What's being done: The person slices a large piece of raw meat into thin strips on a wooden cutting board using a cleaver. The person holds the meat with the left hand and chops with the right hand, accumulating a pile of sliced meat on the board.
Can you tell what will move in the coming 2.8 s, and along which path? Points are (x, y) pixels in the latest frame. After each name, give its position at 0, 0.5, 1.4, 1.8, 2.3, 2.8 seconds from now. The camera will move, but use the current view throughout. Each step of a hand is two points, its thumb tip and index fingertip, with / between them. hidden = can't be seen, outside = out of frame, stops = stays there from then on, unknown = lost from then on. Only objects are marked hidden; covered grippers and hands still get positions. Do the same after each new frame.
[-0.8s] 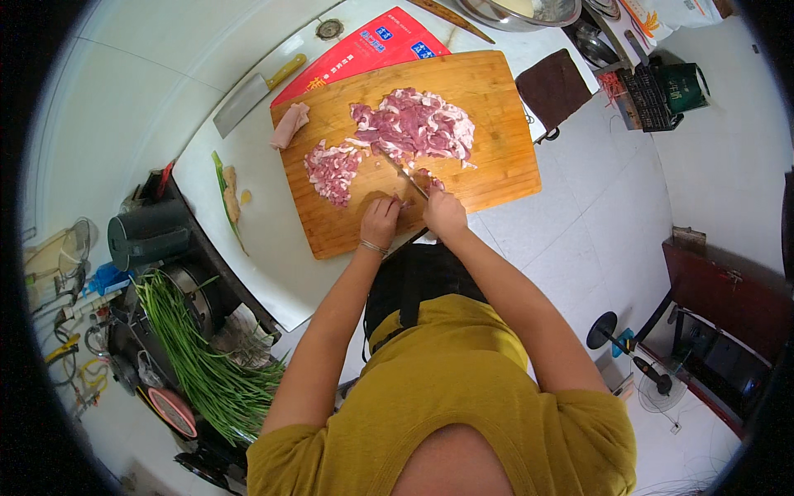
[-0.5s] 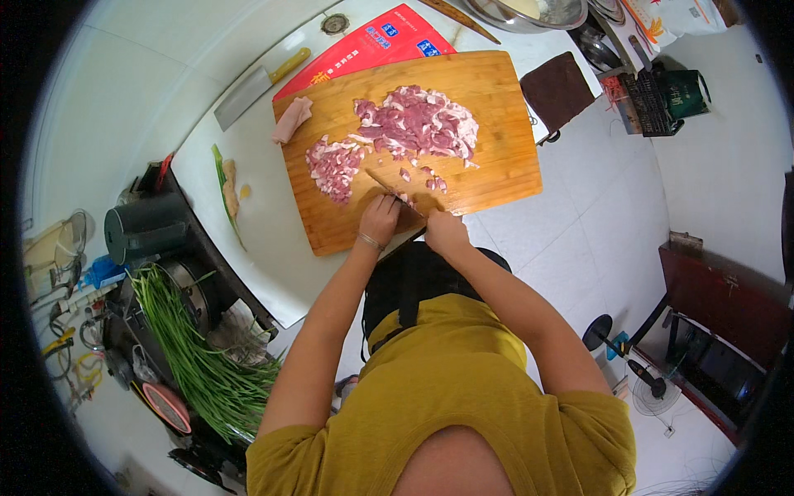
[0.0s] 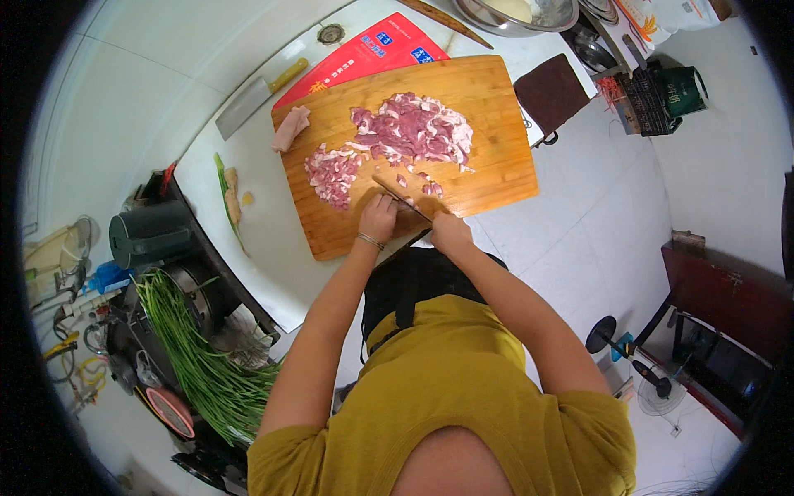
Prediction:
dark-bladed cleaver: (403, 200) (451, 175) (418, 177) (428, 185) (416, 189) (417, 190)
left hand: (394, 210)/(395, 207) (430, 194)/(415, 170) (364, 168)/(359, 156) (366, 161)/(364, 157) (399, 215)/(392, 205) (398, 204)/(398, 196)
right hand: (435, 230)/(438, 222) (467, 209)/(472, 205) (439, 212)/(446, 206) (444, 220)/(451, 216) stops

